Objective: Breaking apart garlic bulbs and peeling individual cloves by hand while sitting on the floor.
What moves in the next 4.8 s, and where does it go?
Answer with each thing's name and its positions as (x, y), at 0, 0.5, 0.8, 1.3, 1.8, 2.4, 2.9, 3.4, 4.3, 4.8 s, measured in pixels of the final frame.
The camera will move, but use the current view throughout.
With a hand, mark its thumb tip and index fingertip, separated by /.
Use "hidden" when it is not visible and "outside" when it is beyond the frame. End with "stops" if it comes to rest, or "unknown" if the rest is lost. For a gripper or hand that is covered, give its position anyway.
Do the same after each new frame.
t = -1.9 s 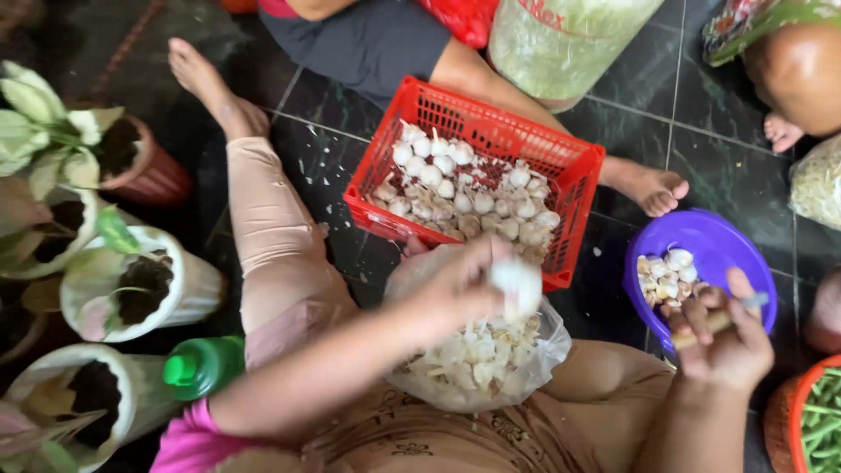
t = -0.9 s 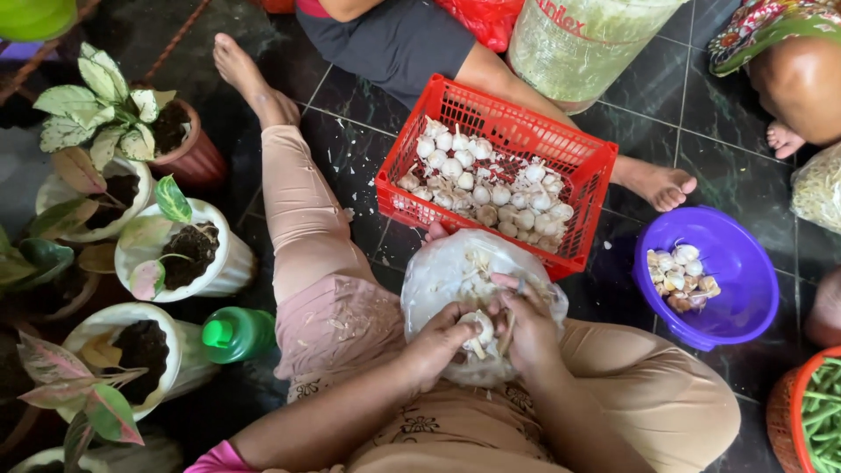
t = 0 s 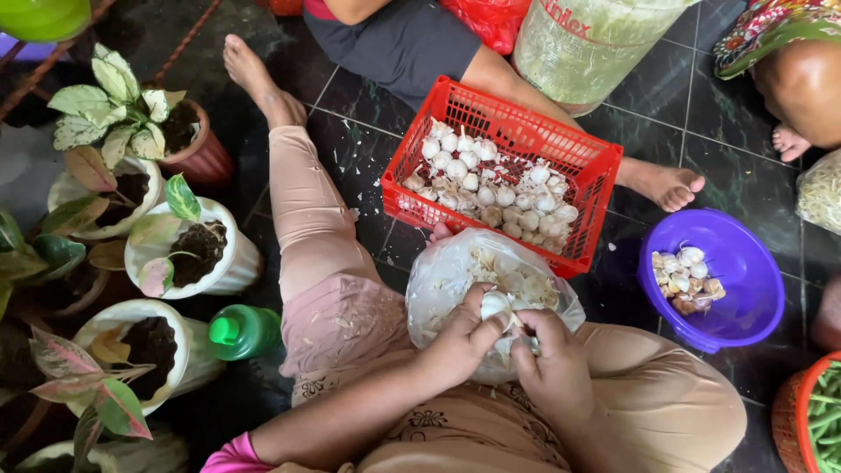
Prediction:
white garlic bulb: (495, 309) (499, 329) (503, 327) (496, 306) (508, 324) (524, 315) (497, 292) (502, 312) (493, 318) (497, 329)
small knife with wooden handle: (532, 342) (538, 344) (544, 380) (535, 365) (528, 351) (534, 359) (545, 357) (516, 340) hidden hidden
left hand: (499, 321)/(504, 292) (492, 337)/(512, 320) (488, 324)/(521, 307) (488, 295)/(512, 290) (509, 306)/(514, 308) (506, 298)/(510, 282) (499, 316)/(504, 271) (496, 340)/(509, 289) (505, 344)/(499, 298) (499, 354)/(503, 311)
right hand: (519, 342)/(521, 314) (528, 354)/(528, 363) (562, 336)/(570, 353) (537, 328)/(523, 328) (531, 322)/(515, 309) (543, 318)/(522, 309) (546, 327)/(530, 292) (528, 351)/(524, 294) (522, 343)/(516, 307) (532, 334)/(515, 313)

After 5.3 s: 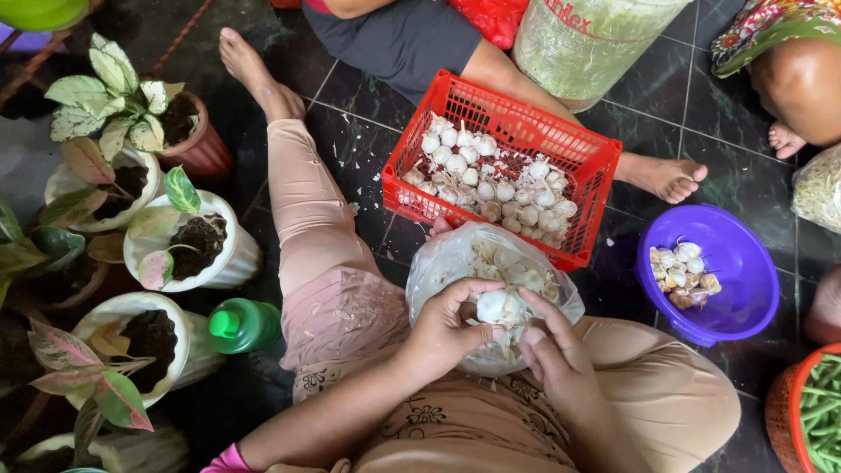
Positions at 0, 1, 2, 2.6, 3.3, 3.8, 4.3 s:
white garlic bulb: (498, 307) (494, 313) (494, 307) (501, 308) (494, 326) (493, 312) (494, 304)
left hand: (497, 336)/(503, 289) (497, 342)/(498, 298) (495, 333)/(494, 290) (491, 330)/(498, 289) (485, 345)/(498, 308) (479, 336)/(498, 296) (487, 323)/(499, 282)
right hand: (532, 334)/(522, 291) (525, 322)/(512, 294) (525, 321)/(513, 290) (535, 330)/(523, 284) (529, 311)/(507, 293) (522, 324)/(507, 294) (533, 321)/(518, 288)

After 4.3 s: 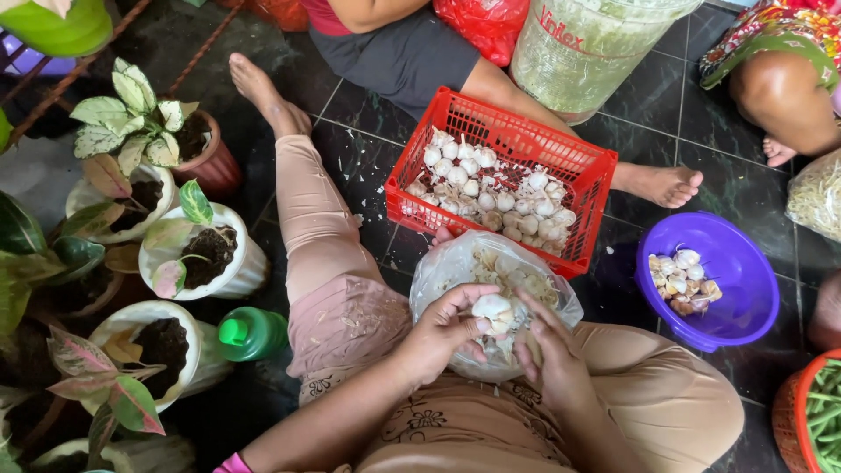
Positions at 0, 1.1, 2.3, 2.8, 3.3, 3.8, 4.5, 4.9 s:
left hand: (487, 330)/(497, 290) (493, 339)/(485, 304) (489, 340)/(485, 301) stops
right hand: (532, 328)/(517, 295) (512, 338)/(502, 306) (516, 333)/(502, 298) (530, 330)/(514, 294) (518, 328)/(508, 312) (524, 335)/(512, 299) (530, 325)/(513, 295) (519, 339)/(507, 299)

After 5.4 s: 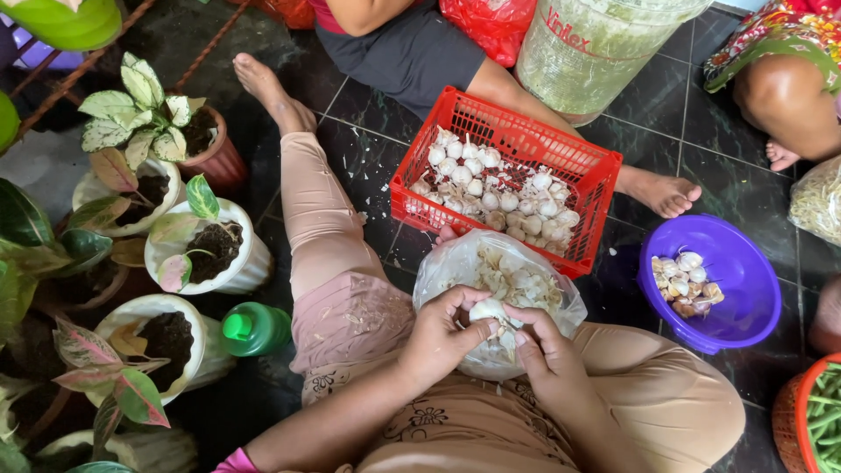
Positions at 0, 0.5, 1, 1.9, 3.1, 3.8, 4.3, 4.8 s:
right hand: (521, 341)/(506, 313) (528, 328)/(514, 309) (518, 344)/(508, 304) (530, 338)/(517, 297) (520, 336)/(512, 298) (529, 332)/(514, 293) (537, 327)/(519, 295) (521, 341)/(511, 298)

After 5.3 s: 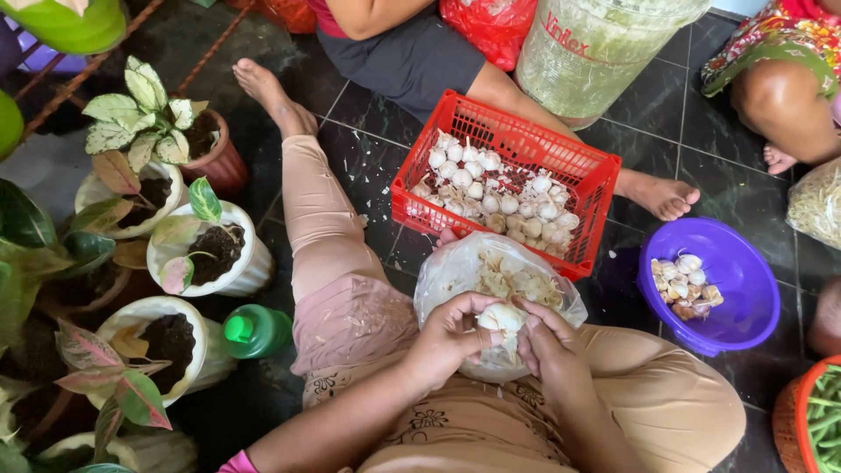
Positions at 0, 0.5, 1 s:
right hand: (534, 323)/(517, 301) (519, 340)/(509, 300) (531, 324)/(516, 303)

